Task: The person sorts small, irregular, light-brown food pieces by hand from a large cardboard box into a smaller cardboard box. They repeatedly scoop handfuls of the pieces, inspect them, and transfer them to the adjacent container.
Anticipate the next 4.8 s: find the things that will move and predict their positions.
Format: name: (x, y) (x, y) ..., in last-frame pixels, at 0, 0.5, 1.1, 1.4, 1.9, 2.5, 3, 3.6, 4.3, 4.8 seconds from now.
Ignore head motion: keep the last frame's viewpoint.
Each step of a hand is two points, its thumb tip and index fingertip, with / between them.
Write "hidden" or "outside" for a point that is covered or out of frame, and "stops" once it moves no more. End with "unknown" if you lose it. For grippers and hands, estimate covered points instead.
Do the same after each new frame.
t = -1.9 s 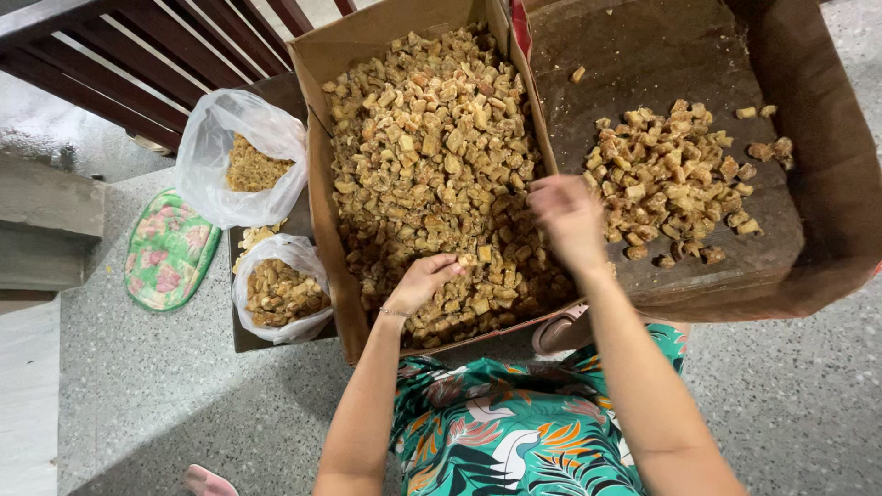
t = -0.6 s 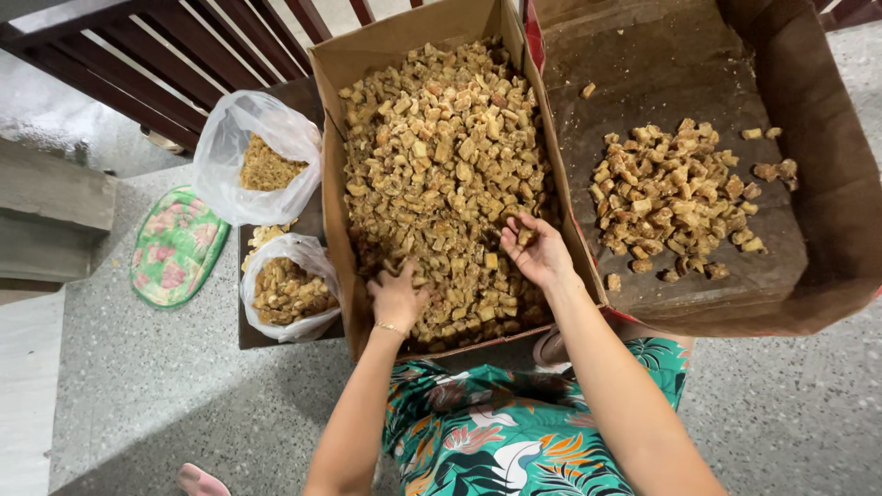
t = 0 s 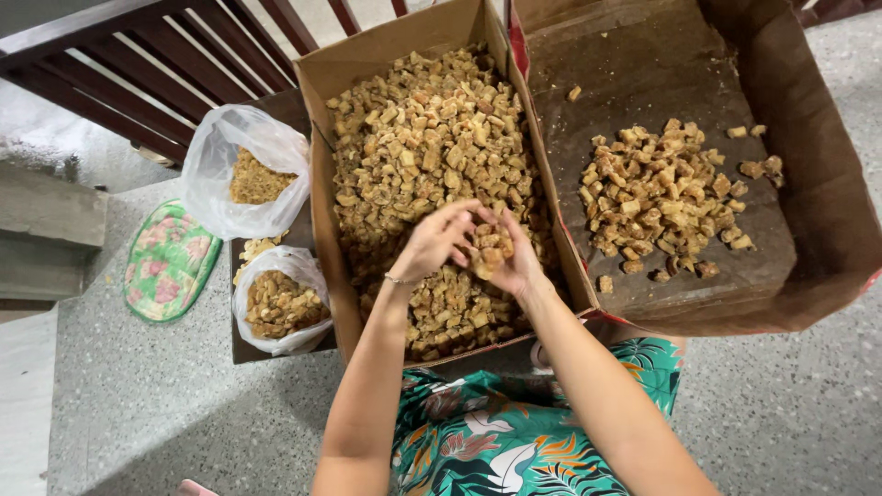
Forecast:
handful of light-brown food pieces: (489, 248) (496, 243) (493, 236) (492, 238) (462, 250) (460, 250) (467, 249) stops
left hand: (465, 216)/(480, 207) (489, 220)/(491, 196) (435, 249)/(438, 231) (434, 247)/(435, 229) (436, 240)/(452, 228) (444, 241)/(457, 235) (449, 241)/(454, 230) (437, 240)/(425, 227) (468, 245)/(462, 225) (446, 234)/(454, 221)
right hand: (508, 207)/(475, 208) (520, 206)/(482, 202) (523, 209)/(489, 198) (517, 212)/(494, 194) (477, 232)/(464, 223) (470, 239)/(459, 237) (473, 241)/(458, 223) (477, 236)/(464, 227) (481, 228)/(466, 235) (483, 237)/(469, 233)

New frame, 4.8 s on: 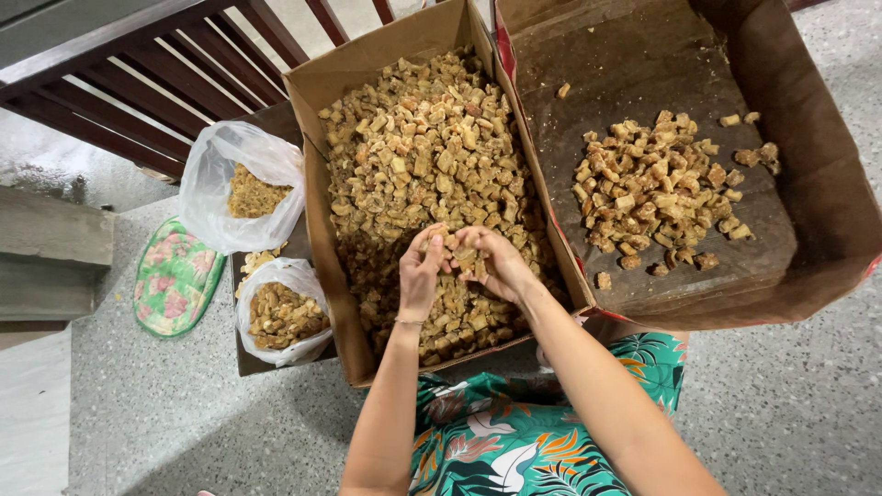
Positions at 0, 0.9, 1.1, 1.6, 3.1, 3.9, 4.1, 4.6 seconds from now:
handful of light-brown food pieces: (462, 254) (468, 255) (462, 249) (469, 256) (470, 259) (502, 243) (497, 241) (653, 160)
left hand: (437, 238)/(445, 224) (454, 234)/(453, 227) (444, 231)/(455, 223) (463, 243)/(454, 229) (453, 237)/(455, 229) (487, 222)/(497, 215) (435, 225)/(441, 222) (418, 258)/(411, 253)
right hand: (473, 239)/(460, 236) (465, 238)/(463, 238) (465, 240)/(465, 236) (471, 230)/(461, 243) (476, 232)/(461, 238) (515, 212)/(482, 213) (515, 207)/(492, 208) (713, 122)/(658, 126)

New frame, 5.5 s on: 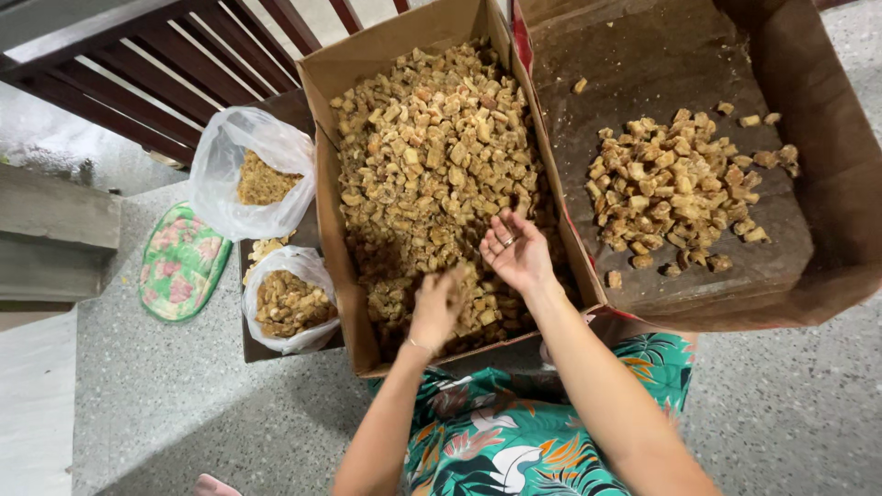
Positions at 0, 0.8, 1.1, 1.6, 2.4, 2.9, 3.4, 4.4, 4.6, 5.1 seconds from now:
small handful of light-brown food pieces: (452, 280) (467, 241) (472, 238) (467, 245) (468, 251) (478, 252) stops
left hand: (460, 302)/(460, 265) (450, 241)/(450, 219) (451, 243)/(455, 223) (455, 240)/(462, 233) (464, 243)/(465, 242) (461, 243)/(470, 235) (474, 254)/(471, 236) (436, 237)/(444, 228) (450, 238)/(451, 220) (435, 233)/(450, 228)
right hand: (516, 215)/(507, 215) (498, 227)/(484, 207) (501, 222)/(484, 209) (482, 231)/(469, 236) (473, 236)/(462, 237) (494, 223)/(476, 230) (487, 226)/(470, 231) (483, 239)/(469, 235) (480, 230)/(464, 239) (479, 237)/(467, 233)

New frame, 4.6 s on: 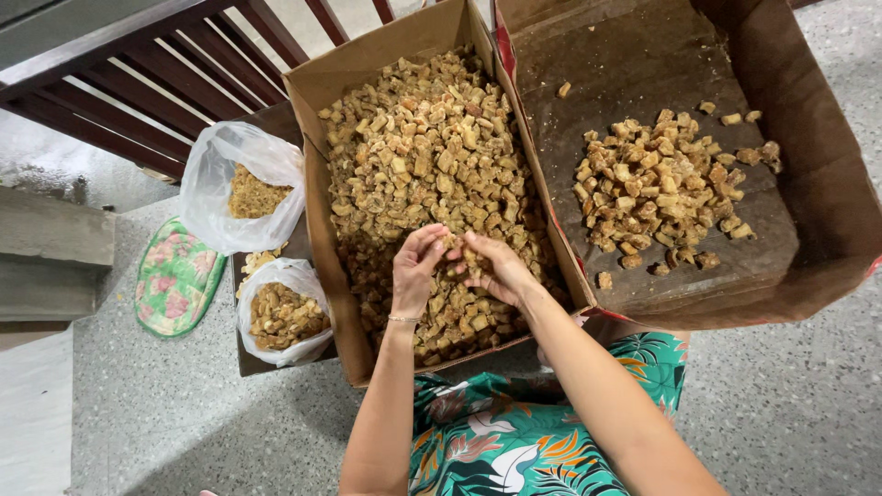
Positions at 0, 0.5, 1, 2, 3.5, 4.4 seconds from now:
small handful of light-brown food pieces: (469, 258) (470, 260) (488, 245) hidden hidden hidden
left hand: (441, 243)/(442, 225) (427, 239)/(441, 233) (424, 254)/(424, 246) (535, 199)/(527, 156) (402, 142)/(384, 136) (357, 182)/(351, 178)
right hand: (471, 234)/(455, 243) (469, 241)/(458, 237) (499, 216)/(475, 220) (552, 236)/(571, 200) (439, 135)/(453, 111) (465, 158)/(475, 117)

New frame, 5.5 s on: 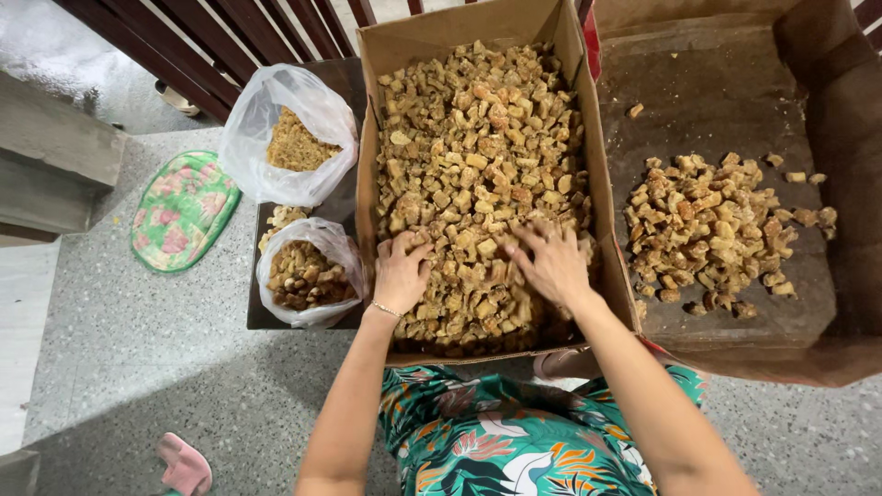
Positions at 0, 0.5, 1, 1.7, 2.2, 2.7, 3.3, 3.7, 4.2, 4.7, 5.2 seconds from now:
pale cream food chunk: (400, 138) (400, 138) (398, 139) (400, 138) (269, 198) hidden hidden hidden hidden hidden hidden
left hand: (425, 266)/(429, 252) (396, 229)/(396, 226) (393, 133)/(394, 131) (389, 131)/(390, 128) (256, 195)/(257, 186) (254, 209)/(256, 216) (514, 266)/(497, 235) (487, 309)/(485, 292) (464, 267)/(455, 244) (469, 261)/(461, 239) (512, 237)/(512, 232)
right hand: (507, 249)/(518, 230) (524, 254)/(535, 225) (513, 248)/(527, 221) (510, 248)/(524, 221) (512, 246)/(523, 218) (513, 245)/(524, 219) (585, 208)/(583, 198) (520, 252)/(518, 236) (518, 253)/(523, 242) (521, 244)/(527, 243) (527, 237)/(525, 235)

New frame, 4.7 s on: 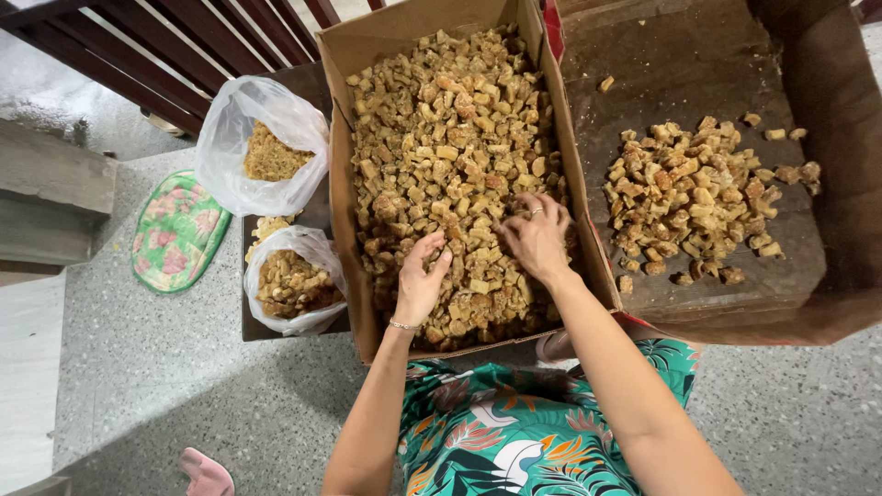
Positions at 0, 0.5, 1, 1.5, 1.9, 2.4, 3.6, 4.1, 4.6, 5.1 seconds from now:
pinch of tiny pale food bits: hidden (495, 222) (429, 243) (410, 244) (483, 242) hidden (488, 237) hidden hidden hidden
left hand: (448, 254)/(439, 233) (489, 225)/(489, 220) (426, 245)/(425, 238) (414, 243)/(416, 238) (475, 242)/(478, 233) (474, 249)/(487, 239) (481, 240)/(484, 229) (338, 238)/(351, 226) (242, 234)/(240, 232) (382, 217)/(383, 203)
right hand: (501, 232)/(507, 229) (503, 223)/(502, 222) (496, 249)/(493, 242) (498, 238)/(502, 235) (498, 233)/(495, 233) (506, 249)/(500, 237) (496, 239)/(497, 234) (495, 234)/(507, 202) stops

